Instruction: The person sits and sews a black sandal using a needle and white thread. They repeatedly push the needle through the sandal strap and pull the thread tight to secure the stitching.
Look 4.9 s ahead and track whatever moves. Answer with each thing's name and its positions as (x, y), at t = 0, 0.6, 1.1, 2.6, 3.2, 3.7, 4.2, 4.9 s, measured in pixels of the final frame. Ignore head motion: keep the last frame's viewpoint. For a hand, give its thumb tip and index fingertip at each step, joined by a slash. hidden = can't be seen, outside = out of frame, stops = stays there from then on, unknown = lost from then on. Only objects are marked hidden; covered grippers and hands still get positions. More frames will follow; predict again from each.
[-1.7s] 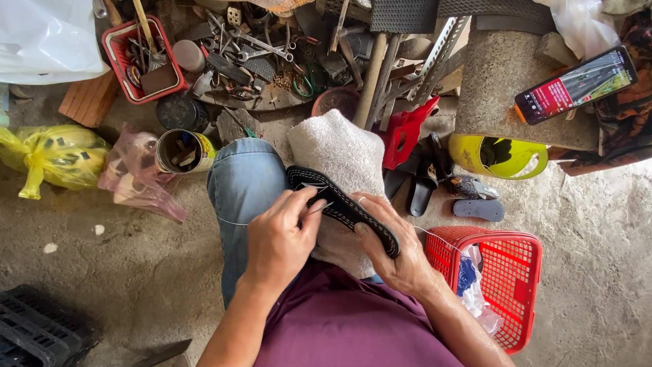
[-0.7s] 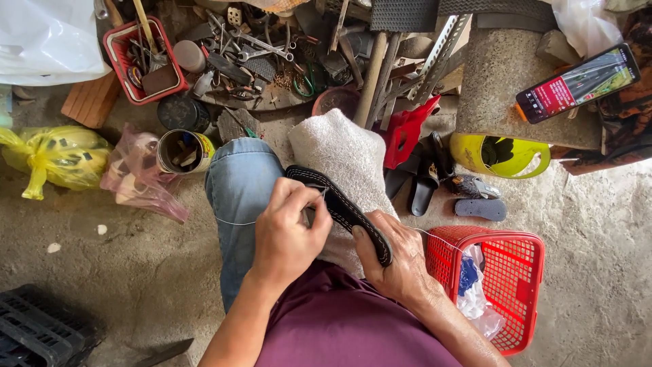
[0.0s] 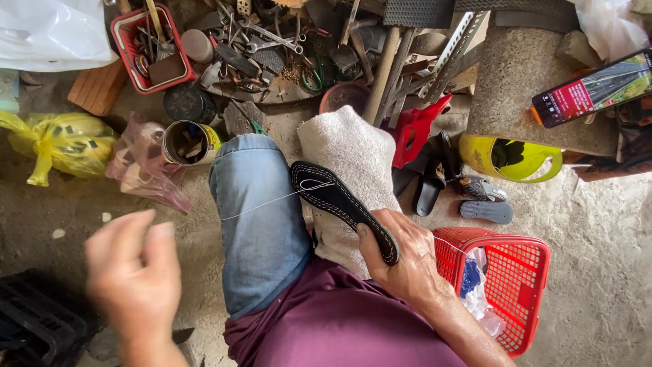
black sandal sole with white stitching: (344, 205) (341, 219) (344, 217) (364, 192) (364, 194) (343, 205) (342, 213) (328, 223)
sewing needle (hooked awl): (326, 237) (334, 257) (344, 255) (339, 181) (345, 181) (330, 186) (329, 187) (319, 187)
white thread: (267, 203) (271, 220) (270, 218) (309, 177) (314, 175) (319, 181) (361, 206) (340, 199)
left hand: (161, 227)/(151, 216) (328, 233)/(334, 213) (329, 229)/(337, 209) (313, 214)/(332, 185) (320, 211)/(339, 183) (299, 208)/(327, 186) (295, 204)/(327, 186) (297, 197)/(318, 190)
right hand: (364, 228)/(371, 236) (393, 233)/(398, 233) (384, 291)/(364, 211) (380, 199)/(373, 217) (379, 205)/(372, 216) (349, 229)/(359, 201) (360, 250)/(365, 216) (353, 214)/(350, 213)

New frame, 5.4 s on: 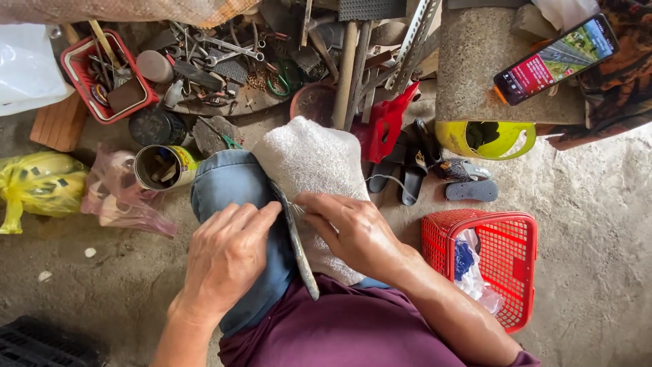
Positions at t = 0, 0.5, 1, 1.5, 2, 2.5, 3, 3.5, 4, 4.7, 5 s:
black sandal sole with white stitching: (295, 239) (261, 255) (314, 226) (319, 218) (319, 222) (319, 218) (320, 215) (321, 215) (321, 222) (322, 216) (324, 213)
sewing needle (hooked awl): (290, 206) (208, 249) (283, 216) (288, 227) (315, 239) (303, 214) (124, 300) (287, 241) (321, 255) (330, 252) (331, 250)
white thread: (301, 208) (282, 223) (290, 211) (288, 210) (298, 216) (294, 198) (223, 245) (277, 209) (353, 196) (247, 238) (242, 239)
left hand: (263, 218)/(276, 206) (240, 259)/(197, 272) (315, 241)/(267, 230) (294, 224)/(285, 226) (314, 234)/(310, 247) (286, 201)/(285, 197) (120, 292)/(131, 313) (277, 228)/(267, 209) (311, 232)/(308, 214) (305, 234)/(309, 209) (306, 232)/(313, 207)
right hand: (307, 217)/(298, 200) (314, 230)/(311, 220) (341, 299)/(336, 221) (335, 231)/(327, 201) (334, 235)/(325, 208) (339, 233)/(332, 213) (341, 232)/(336, 210) (342, 232)/(357, 246) (392, 194)/(396, 209) (348, 235)/(335, 209) (355, 225)/(347, 225)

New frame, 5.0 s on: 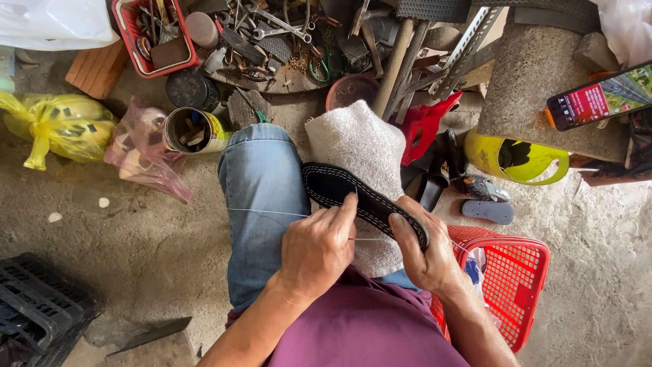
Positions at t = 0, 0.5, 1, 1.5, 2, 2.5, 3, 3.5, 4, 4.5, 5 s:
black sandal sole with white stitching: (365, 202) (378, 194) (377, 193) (378, 193) (354, 201) (350, 202) (330, 222) (332, 221) (330, 221) (326, 225) (312, 230)
sewing needle (hooked awl): (367, 240) (332, 194) (369, 187) (372, 187) (344, 189) (346, 189) (317, 198) (322, 197) (319, 198) (313, 201) (247, 229)
white thread: (280, 212) (345, 184) (320, 188) (323, 187) (320, 176) (330, 181) (353, 197) (357, 203) (343, 207) (337, 202) (293, 207)
left hand: (344, 217)/(356, 194) (311, 221)/(320, 192) (340, 219)/(360, 189) (343, 219)/(363, 189) (310, 219)/(338, 189) (320, 213)/(345, 186) (296, 204)/(310, 199) (310, 200)/(313, 206) (314, 201)/(313, 204) (319, 212)/(307, 203) (276, 250)/(235, 247)
right hand: (396, 219)/(384, 218) (426, 195)/(412, 215) (425, 199)/(407, 196) (426, 201)/(403, 198) (368, 232)/(371, 198) (365, 239)/(366, 200) (410, 188)/(418, 186) (387, 188)/(397, 179) (369, 223)/(361, 225) (337, 210)/(331, 191) (342, 229)/(346, 228)

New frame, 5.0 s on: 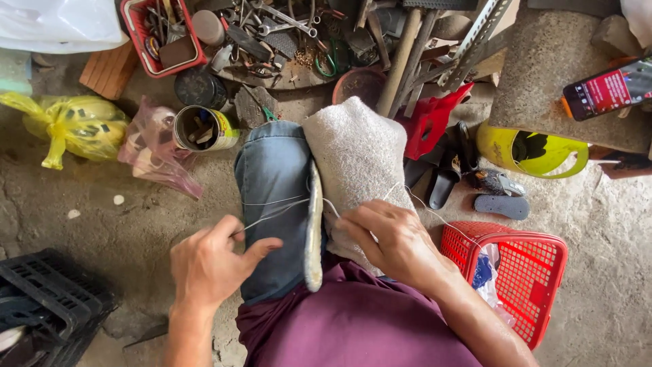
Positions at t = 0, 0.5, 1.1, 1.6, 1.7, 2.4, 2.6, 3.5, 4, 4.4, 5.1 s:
black sandal sole with white stitching: (315, 226) (347, 207) (356, 202) (355, 207) (357, 202) (360, 199) (359, 198) (354, 209) (348, 214) (356, 210) (366, 193)
sewing needle (hooked awl): (251, 225) (325, 201) (349, 205) (356, 250) (336, 207) (185, 267) (98, 263) (366, 255) (359, 267) (359, 255) (382, 239)
white thread: (295, 203) (331, 192) (326, 178) (342, 206) (333, 197) (270, 220) (223, 222) (386, 195) (393, 192) (277, 217) (270, 212)
left hand: (279, 246)/(240, 243) (355, 232)/(308, 214) (335, 198)/(335, 186) (357, 233)/(347, 253) (341, 208)/(322, 233) (182, 267)/(189, 282) (84, 245)/(88, 265) (353, 229)/(353, 201) (341, 236)/(342, 214) (347, 230)/(352, 203) (355, 215)/(366, 186)
right hand: (344, 226)/(348, 224) (359, 243)/(363, 193) (377, 225)/(366, 196) (378, 228)/(365, 210) (384, 224)/(374, 216) (393, 222)/(383, 208) (392, 221)/(384, 208) (430, 179)/(431, 206) (450, 170)/(443, 191) (440, 270)/(406, 211) (409, 207)/(395, 213)

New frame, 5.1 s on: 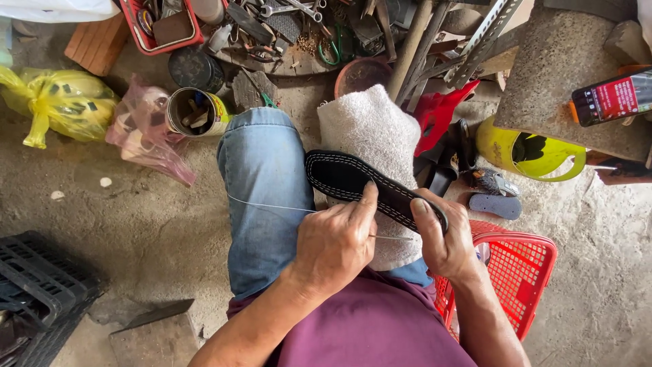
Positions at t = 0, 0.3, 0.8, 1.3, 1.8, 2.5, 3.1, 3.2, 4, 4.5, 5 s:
black sandal sole with white stitching: (375, 190) (380, 186) (381, 186) (380, 186) (366, 191) (364, 200) (330, 212) (330, 212) (338, 214) (312, 218) (344, 207)
sewing needle (hooked awl): (391, 238) (356, 192) (370, 183) (372, 180) (356, 183) (358, 183) (333, 185) (333, 185) (337, 186) (243, 215) (318, 198)
white thread: (275, 206) (275, 201) (294, 194) (295, 193) (344, 181) (380, 193) (355, 197) (369, 187) (353, 183) (313, 196) (324, 191)
left hand: (364, 212)/(376, 182) (333, 209)/(344, 177) (337, 219)/(361, 190) (340, 216)/(363, 187) (326, 210)/(351, 184) (327, 202)/(351, 178) (315, 195)/(321, 184) (314, 194)/(319, 184) (329, 194)/(328, 193) (272, 226)/(227, 238) (343, 225)/(302, 216)
right hand: (418, 206)/(402, 211) (428, 196)/(406, 191) (426, 187)/(401, 199) (424, 191)/(401, 194) (382, 220)/(385, 191) (371, 254)/(375, 193) (368, 205)/(370, 198) (389, 197)/(399, 184) (366, 193)/(354, 180) (360, 207)/(354, 191) (353, 279)/(362, 221)

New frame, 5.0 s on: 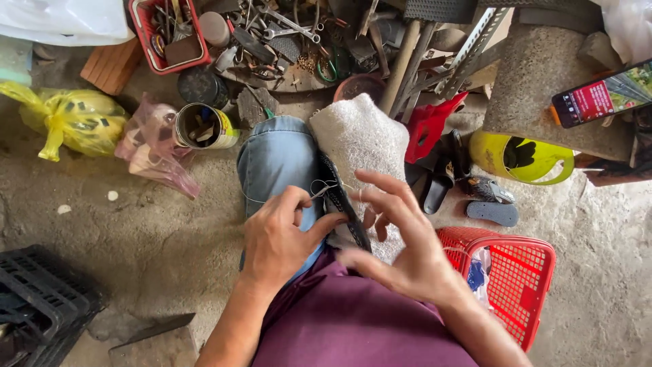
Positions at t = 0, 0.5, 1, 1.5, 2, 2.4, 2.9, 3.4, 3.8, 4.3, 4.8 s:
black sandal sole with white stitching: (343, 202) (357, 198) (363, 193) (364, 190) (356, 202) (356, 201) (355, 205) (331, 219) (339, 213) (356, 203) (363, 194)
sewing needle (hooked awl): (319, 194) (334, 202) (336, 187) (358, 199) (159, 244) (319, 224) (198, 237) (309, 240) (333, 245) (351, 238) (374, 235)
white thread: (324, 188) (340, 191) (347, 181) (344, 183) (260, 213) (319, 190) (265, 207) (367, 197) (371, 190) (398, 186) (275, 212)
left hand: (343, 218)/(304, 212) (338, 216)/(340, 219) (337, 187)/(328, 193) (339, 184)/(348, 176) (169, 248)/(163, 247) (311, 216)/(302, 181) (192, 223)/(187, 206) (310, 223)/(313, 215) (330, 224)/(333, 205) (348, 219)/(354, 200) (352, 214)/(362, 191)
right hand: (352, 259)/(359, 207) (371, 218)/(364, 183) (388, 211)/(375, 200) (395, 209)/(382, 202) (370, 224)/(364, 204) (373, 225)/(366, 208) (371, 229)/(364, 210) (424, 195)/(426, 206) (401, 182)/(416, 159) (449, 221)/(429, 220) (400, 205)/(379, 190)

